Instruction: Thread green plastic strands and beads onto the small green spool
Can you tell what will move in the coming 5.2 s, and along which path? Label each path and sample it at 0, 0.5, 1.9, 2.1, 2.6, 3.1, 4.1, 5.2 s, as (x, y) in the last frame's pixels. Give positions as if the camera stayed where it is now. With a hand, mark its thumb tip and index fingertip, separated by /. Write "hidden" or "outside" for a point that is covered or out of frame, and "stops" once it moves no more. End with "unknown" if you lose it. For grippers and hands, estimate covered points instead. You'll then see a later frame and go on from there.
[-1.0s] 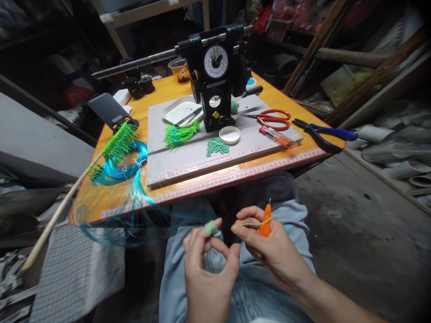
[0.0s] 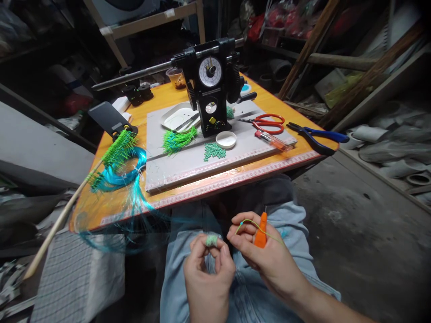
orange-handled needle tool: (261, 231) (259, 233) (266, 226) (263, 228) (262, 229) (264, 231) (260, 241) (260, 241)
green plastic strand: (249, 222) (247, 224) (238, 229) (236, 231) (238, 237) (235, 240) (245, 234) (252, 224)
left hand: (225, 244)/(226, 249) (227, 245)/(227, 252) (226, 249)/(227, 251) (230, 249)/(227, 245) (232, 250)/(232, 255) (233, 256)/(227, 245) (223, 252)/(222, 257) (226, 250)/(220, 253)
right hand: (231, 234)/(234, 223) (227, 235)/(231, 223) (238, 225)/(235, 229) (236, 227)/(237, 236) (238, 232)/(243, 243) (233, 234)/(236, 243) (226, 245)/(224, 248) (226, 246)/(222, 247)

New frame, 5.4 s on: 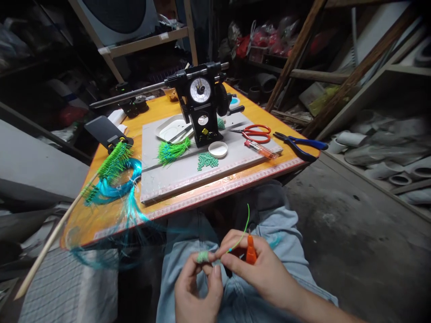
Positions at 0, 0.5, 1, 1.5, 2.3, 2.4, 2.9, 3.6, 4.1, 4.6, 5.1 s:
orange-handled needle tool: (251, 249) (249, 256) (235, 247) (223, 160) (246, 224) (246, 225) (248, 227) (256, 232) (255, 231) (263, 229) (249, 236)
green plastic strand: (244, 232) (242, 237) (216, 246) (204, 236) (228, 267) (228, 269) (230, 270) (227, 266) (224, 258) (228, 252) (212, 257)
small green bead: hidden hidden hidden hidden (228, 254) (229, 255) (231, 259) (229, 260) (224, 259) (219, 259) (214, 258)
left hand: (220, 259)/(214, 263) (210, 261)/(208, 252) (210, 236)/(209, 234) (207, 236)/(206, 239) (227, 265)/(231, 275) (228, 267)/(233, 276) (230, 270)/(232, 278) (227, 265)/(228, 275) (226, 255)/(225, 263) (225, 252)/(224, 252) (214, 254)/(203, 237)
right hand: (220, 256)/(215, 257) (216, 265)/(213, 269) (220, 251)/(215, 248) (217, 162)/(217, 167) (227, 261)/(230, 240) (227, 263)/(230, 241) (230, 267)/(231, 245) (225, 266)/(233, 244) (225, 271)/(226, 241) (235, 249)/(235, 255) (219, 267)/(226, 246)

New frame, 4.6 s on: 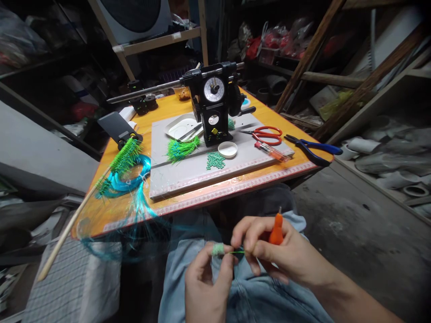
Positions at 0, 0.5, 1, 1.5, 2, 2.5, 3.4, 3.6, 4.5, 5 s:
orange-handled needle tool: (277, 231) (260, 237) (261, 235) (262, 235) (256, 238) (265, 263) (273, 272) (262, 256) (258, 256) (253, 260)
green plastic strand: (238, 252) (222, 256) (221, 256) (221, 256) (222, 256) (223, 259) (233, 248) (227, 240) (227, 255) (228, 257)
left hand: (234, 252)/(232, 252) (224, 253)/(212, 235) (223, 252)/(208, 230) (224, 252)/(207, 229) (223, 253)/(207, 230) (221, 258)/(206, 238) (226, 255)/(227, 254) (221, 253)/(222, 257) (223, 257)/(225, 260) (227, 254)/(225, 260)
right hand: (247, 249)/(246, 255) (229, 266)/(235, 246) (229, 262)/(239, 246) (229, 261)/(240, 246) (225, 255)/(231, 251) (239, 258)/(231, 266) (256, 248)/(240, 242) (248, 247)/(238, 248) (234, 257)/(228, 258) (237, 257)/(234, 265)

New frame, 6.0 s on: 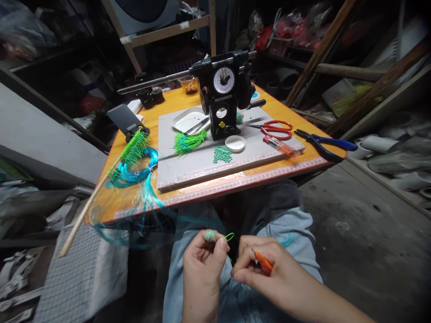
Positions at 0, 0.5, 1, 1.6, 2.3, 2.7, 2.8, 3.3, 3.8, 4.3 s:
orange-handled needle tool: (263, 262) (237, 247) (238, 242) (237, 245) (243, 251) (229, 232) (229, 232) (235, 246) (242, 246) (321, 141)
green plastic strand: (230, 236) (227, 236) (225, 238) (223, 244) (231, 250) (220, 228) (220, 227) (225, 245) (226, 247) (223, 235)
left hand: (226, 235)/(224, 244) (226, 236)/(222, 241) (226, 241)/(221, 243) (223, 245)/(224, 250) (225, 249)/(228, 257) (216, 232)/(217, 240) (216, 231)/(217, 239) (230, 245)/(222, 252) (225, 249)/(220, 256) (216, 243)/(213, 257)
right hand: (233, 275)/(240, 288) (239, 248)/(234, 256) (244, 247)/(225, 233) (245, 248)/(225, 242) (247, 251)/(227, 247) (237, 242)/(219, 229) (233, 240)/(217, 231) (239, 251)/(228, 254) (249, 250)/(228, 241) (306, 153)/(318, 138)

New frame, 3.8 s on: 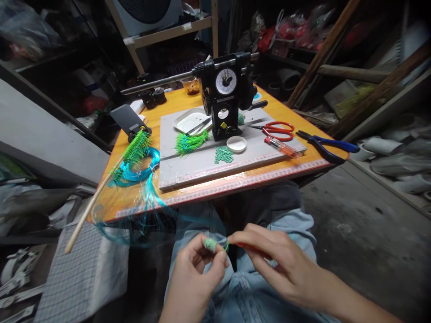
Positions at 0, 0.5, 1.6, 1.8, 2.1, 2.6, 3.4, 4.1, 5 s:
orange-handled needle tool: (242, 246) (323, 142) (257, 242) (254, 240) (277, 220) (313, 130) (279, 258) (272, 262) (290, 125)
green plastic strand: (226, 247) (224, 235) (235, 248) (237, 248) (237, 262) (227, 229) (223, 242) (225, 245) (226, 234)
blue and black pliers: (323, 144) (318, 144) (256, 249) (253, 246) (276, 228) (317, 133) (326, 145) stops
red-handled scissors: (273, 129) (273, 129) (273, 129) (273, 129) (273, 129) (273, 129) (275, 269) (271, 273) (282, 128)
left hand: (226, 249)/(221, 256) (217, 243)/(214, 257) (236, 251)/(235, 251) (234, 256)/(248, 277) (236, 245)/(242, 250) (226, 240)/(234, 259) (216, 248)/(228, 269) (221, 252)/(236, 268) (223, 241)/(236, 260)
right hand: (250, 251)/(229, 241) (307, 154)/(319, 140) (261, 252)/(249, 249) (257, 249)/(248, 249) (281, 222)/(269, 214) (302, 132)/(300, 130) (271, 282)/(246, 251) (250, 277)/(244, 282) (286, 131)/(281, 125)

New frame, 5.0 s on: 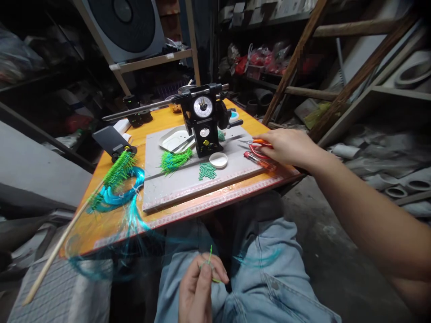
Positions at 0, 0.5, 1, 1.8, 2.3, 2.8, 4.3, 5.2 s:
orange-handled needle tool: (263, 142) (264, 175) (233, 244) (227, 241) (228, 242) (228, 242) (243, 277) (242, 273)
green plastic strand: (210, 256) (214, 243) (212, 229) (210, 227) (209, 227) (209, 226) (223, 283) (216, 270)
orange translucent lighter: (257, 160) (255, 173) (223, 232) (219, 233) (219, 233) (219, 233) (262, 179) (262, 179)
left hand: (207, 263)/(221, 283) (211, 249)/(221, 270) (210, 233)/(213, 249) (207, 229)/(211, 244) (207, 229)/(211, 244) (207, 228)/(210, 244) (223, 268)/(226, 288) (217, 268)/(217, 275)
right hand: (260, 148)/(256, 142) (254, 184)/(255, 188) (219, 216)/(218, 242) (214, 221)/(209, 228) (212, 222)/(208, 226) (212, 222)/(209, 229) (244, 272)/(229, 274) (231, 274)/(225, 278)

